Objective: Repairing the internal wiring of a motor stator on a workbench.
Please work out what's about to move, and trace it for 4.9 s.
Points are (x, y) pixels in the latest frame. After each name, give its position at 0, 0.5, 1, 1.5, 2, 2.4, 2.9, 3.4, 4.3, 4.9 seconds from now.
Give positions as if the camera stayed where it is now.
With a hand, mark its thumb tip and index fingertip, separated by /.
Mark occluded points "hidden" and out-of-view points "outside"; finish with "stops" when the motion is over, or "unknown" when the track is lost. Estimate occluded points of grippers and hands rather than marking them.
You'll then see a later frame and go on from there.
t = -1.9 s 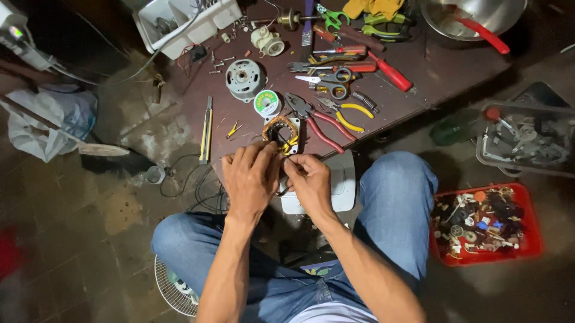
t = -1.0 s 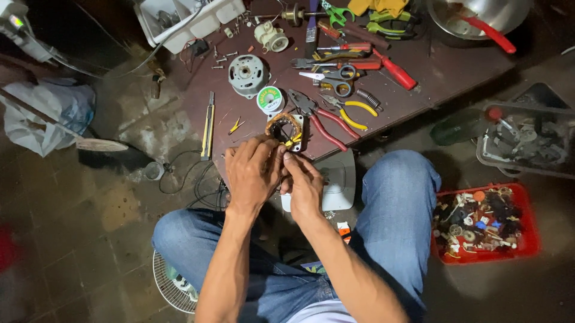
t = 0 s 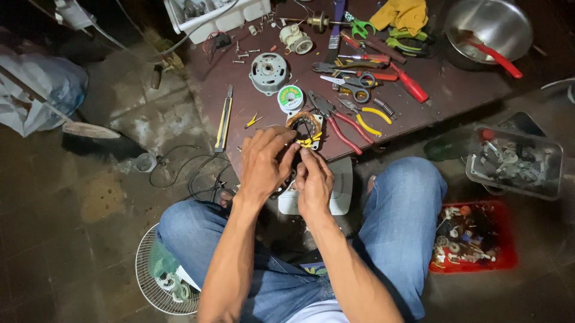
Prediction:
left hand: (299, 145)/(297, 136) (299, 143)/(296, 135) (299, 145)/(294, 134) (293, 154)/(288, 155) (299, 150)/(293, 152) stops
right hand: (304, 152)/(301, 149) (301, 152)/(300, 150) (301, 151)/(300, 153) (304, 152)/(303, 154) (302, 152)/(301, 154) (302, 152)/(301, 157) (302, 151)/(301, 158) (304, 151)/(304, 156) (312, 148)/(320, 139) (314, 146)/(323, 136)

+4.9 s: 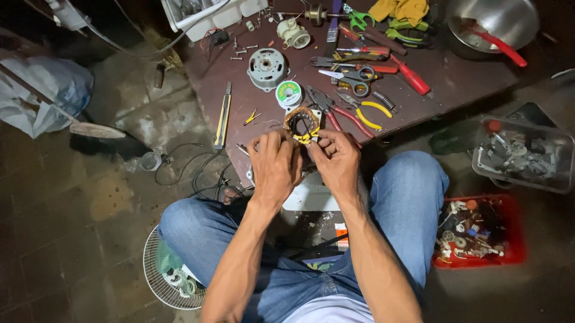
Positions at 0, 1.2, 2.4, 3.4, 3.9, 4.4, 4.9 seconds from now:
right hand: (312, 142)/(321, 132) (312, 138)/(305, 138) (311, 139)/(306, 141) (308, 136)/(305, 136) (309, 131)/(311, 134) (310, 124)/(309, 126) (313, 124)/(313, 126)

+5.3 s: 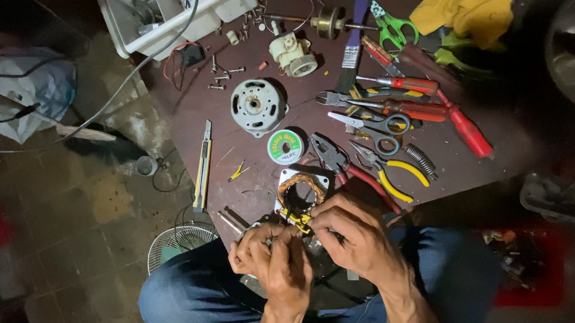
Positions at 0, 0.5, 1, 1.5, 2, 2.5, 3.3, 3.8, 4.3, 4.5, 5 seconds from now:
dark cable with thin coloured lead wires: hidden (284, 227) (277, 243) (282, 241) (287, 241) (291, 241) (287, 246) stops
left hand: (294, 235)/(296, 232) (294, 235)/(289, 230) (297, 242)/(278, 225) (286, 249)/(279, 241) (290, 247)/(284, 234) (288, 245)/(281, 223) (275, 227)/(279, 227) (282, 230)/(277, 226) (282, 232)/(287, 223) (284, 231)/(285, 221) (286, 230)/(286, 218)

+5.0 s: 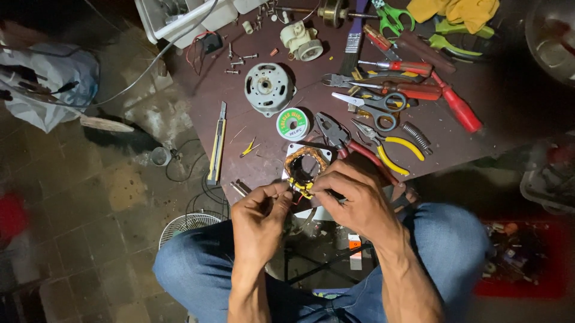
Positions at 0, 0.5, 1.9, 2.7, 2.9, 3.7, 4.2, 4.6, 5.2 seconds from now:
left hand: (290, 194)/(290, 185) (297, 192)/(291, 186) (294, 192)/(292, 200) (294, 192)/(292, 200) (292, 191)/(293, 200) (291, 196)/(286, 183) (283, 194)/(283, 192) (290, 201)/(284, 198) (293, 202)/(291, 195)

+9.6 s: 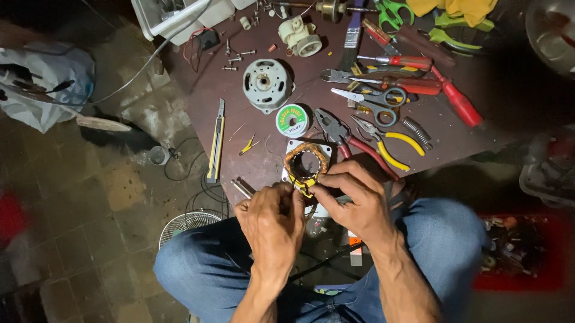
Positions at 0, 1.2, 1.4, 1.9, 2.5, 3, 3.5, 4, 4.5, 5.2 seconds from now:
dark cable with thin coloured lead wires: (308, 207) (309, 208) (309, 208) (309, 210) (304, 219) hidden hidden hidden hidden (294, 204)
left hand: (298, 193)/(292, 194) (300, 193)/(294, 193) (300, 192)/(294, 193) (300, 193)/(295, 195) (296, 202)/(295, 197) (307, 203)/(292, 198) (299, 200)/(290, 203) (305, 201)/(292, 199) (284, 202)/(293, 190) (296, 197)/(285, 190)

